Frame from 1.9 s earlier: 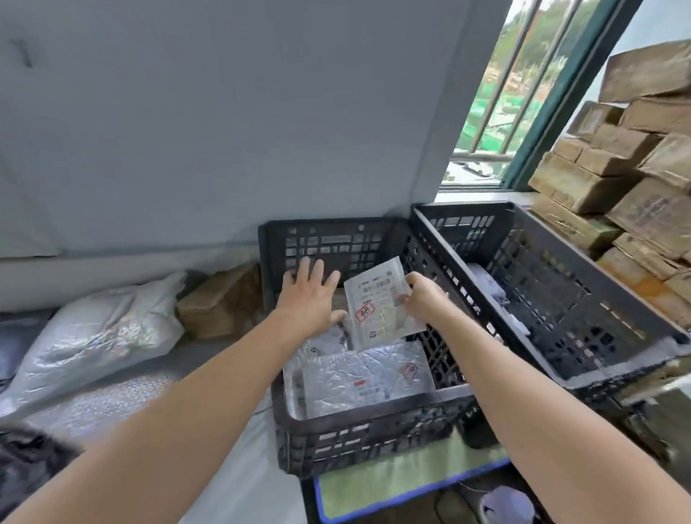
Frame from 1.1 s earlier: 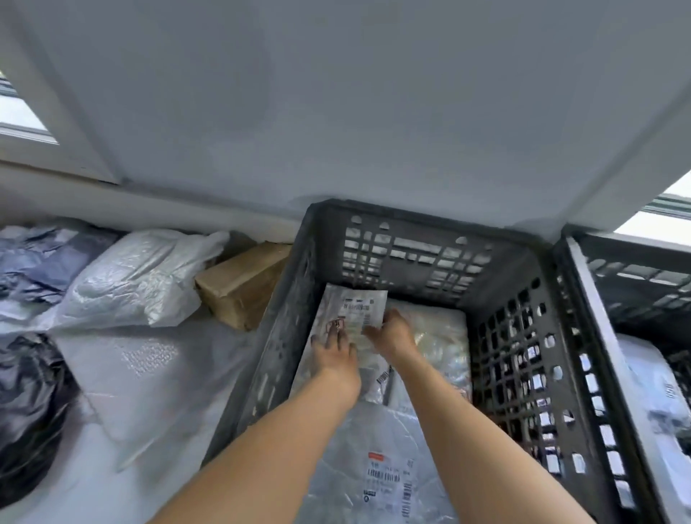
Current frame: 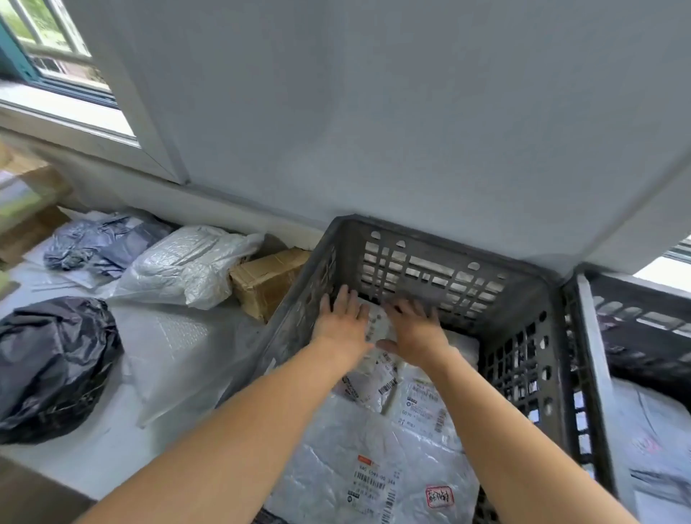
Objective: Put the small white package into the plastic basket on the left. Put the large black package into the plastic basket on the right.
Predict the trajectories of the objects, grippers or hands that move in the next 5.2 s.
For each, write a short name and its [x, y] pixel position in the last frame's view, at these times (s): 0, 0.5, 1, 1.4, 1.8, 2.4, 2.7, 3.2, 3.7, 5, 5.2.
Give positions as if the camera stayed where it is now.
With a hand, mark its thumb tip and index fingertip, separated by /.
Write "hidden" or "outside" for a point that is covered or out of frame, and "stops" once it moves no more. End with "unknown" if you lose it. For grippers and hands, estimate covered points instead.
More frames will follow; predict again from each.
large black package: [52, 367] [52, 367] [52, 367] [52, 367] [52, 367] [52, 367] [52, 367] [52, 367] [35, 374] outside outside
left hand: [375, 336]/[364, 296] [254, 251]/[231, 195] outside outside outside [36, 377]/[53, 326] [25, 394]/[53, 336] [6, 394]/[42, 345] outside outside outside
right hand: [375, 339]/[382, 295] [318, 253]/[334, 200] [15, 341]/[48, 263] outside/[30, 273] [58, 290]/[88, 250] [85, 318]/[108, 279] [58, 327]/[83, 290] outside/[21, 380] outside/[21, 402] outside outside

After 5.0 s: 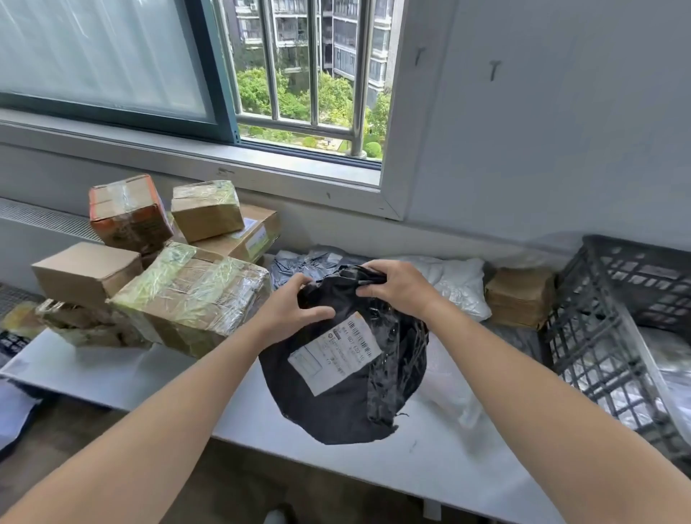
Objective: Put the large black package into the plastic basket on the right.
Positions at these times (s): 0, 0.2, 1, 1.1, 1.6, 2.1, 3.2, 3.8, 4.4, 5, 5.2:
large black package: [343, 357] [345, 345] [363, 256] [366, 255] [364, 237] [381, 222] outside outside outside outside outside
left hand: [333, 310]/[315, 289] [335, 308]/[324, 278] [342, 257]/[304, 237] [343, 255]/[305, 234] [338, 243]/[306, 221] [358, 235]/[330, 208] outside outside outside outside outside
right hand: [356, 292]/[355, 279] [354, 279]/[357, 265] [380, 243]/[408, 204] [382, 240]/[410, 199] [379, 232]/[409, 177] [398, 223]/[437, 167] outside outside outside outside outside

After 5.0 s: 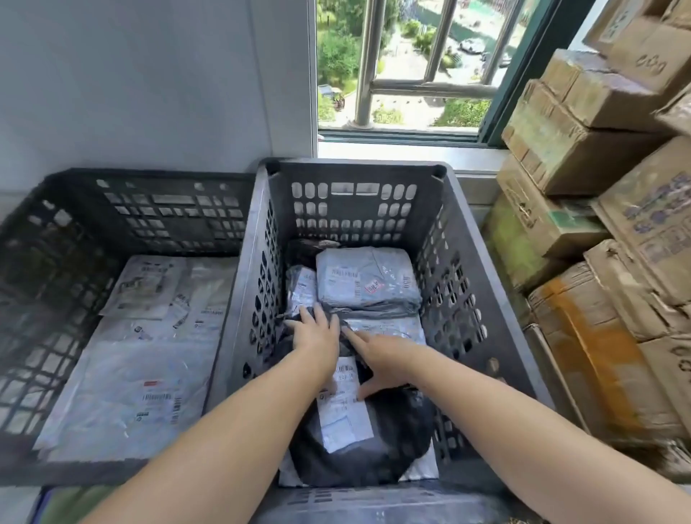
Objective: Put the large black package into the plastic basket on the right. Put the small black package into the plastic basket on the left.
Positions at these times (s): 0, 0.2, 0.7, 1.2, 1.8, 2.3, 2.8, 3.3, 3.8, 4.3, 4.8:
large black package: [362, 416] [356, 414] [354, 412] [347, 433] stops
left hand: [327, 346]/[330, 305] [328, 389]/[324, 319] [327, 397]/[328, 321] [328, 292]/[319, 211] outside outside outside outside outside outside outside
right hand: [357, 398]/[346, 322] [352, 413]/[340, 331] [352, 412]/[338, 333] [333, 291]/[337, 225] outside outside outside outside outside outside outside

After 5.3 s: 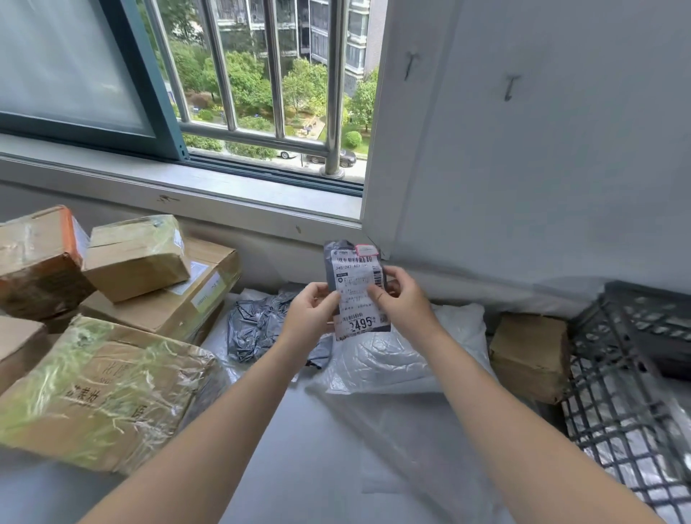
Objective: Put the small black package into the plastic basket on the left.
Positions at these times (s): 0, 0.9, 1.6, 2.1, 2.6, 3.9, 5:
small black package: [356, 290] [408, 267] [559, 306] outside outside [602, 387] [621, 412]
left hand: [337, 294]/[341, 294] [379, 280]/[384, 235] [500, 307]/[525, 262] outside outside [644, 454]/[597, 404] outside
right hand: [367, 284]/[373, 271] [436, 256]/[438, 224] [573, 289]/[602, 250] outside outside [608, 414]/[599, 380] outside

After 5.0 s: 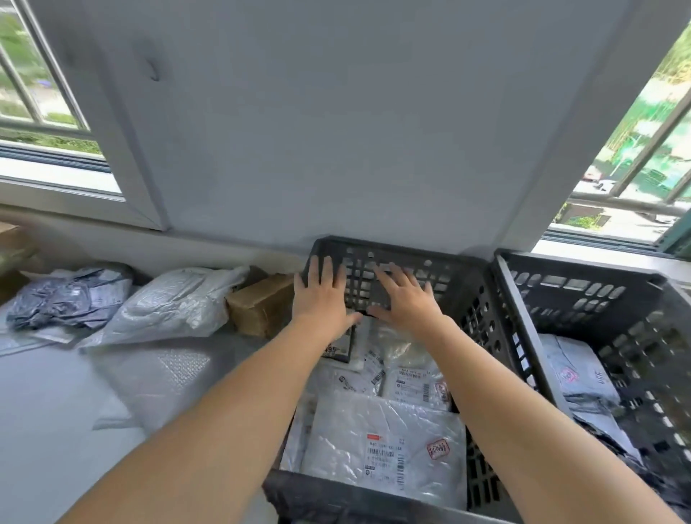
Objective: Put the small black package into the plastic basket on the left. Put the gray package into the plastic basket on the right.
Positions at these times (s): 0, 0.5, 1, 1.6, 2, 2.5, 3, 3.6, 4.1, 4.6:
crumpled gray package: [71, 299] [71, 299] [71, 299] [71, 299] [85, 307] [94, 295] [93, 293] [86, 299] [68, 292] [73, 287]
left hand: [362, 308]/[339, 258] [147, 287]/[114, 232] outside [22, 332]/outside [64, 341]/[56, 324] [53, 368]/[57, 348] [30, 352]/[37, 325] [25, 288]/[23, 267] [11, 266]/[3, 263] [4, 256]/outside
right hand: [366, 305]/[377, 262] [187, 286]/[199, 232] outside/[14, 274] [51, 311]/[87, 284] [82, 303]/[125, 282] [107, 280]/[120, 275] [100, 271]/[110, 262] [73, 253]/[74, 252] [52, 230]/[61, 230] [41, 250]/[72, 246]

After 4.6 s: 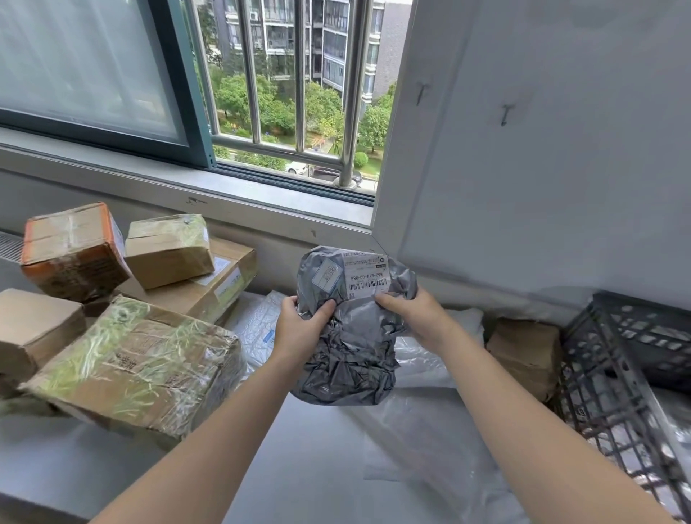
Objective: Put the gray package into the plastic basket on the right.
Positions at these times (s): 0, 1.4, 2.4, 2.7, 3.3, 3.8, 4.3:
crumpled gray package: [351, 326] [361, 250] [369, 206] [401, 221] outside hidden outside
left hand: [331, 300]/[308, 299] [337, 286]/[330, 275] [346, 255]/[336, 247] [378, 273]/[367, 261] outside/[683, 424] outside outside
right hand: [372, 298]/[377, 290] [389, 259]/[426, 231] [397, 221]/[441, 181] [437, 242]/[492, 202] outside unknown

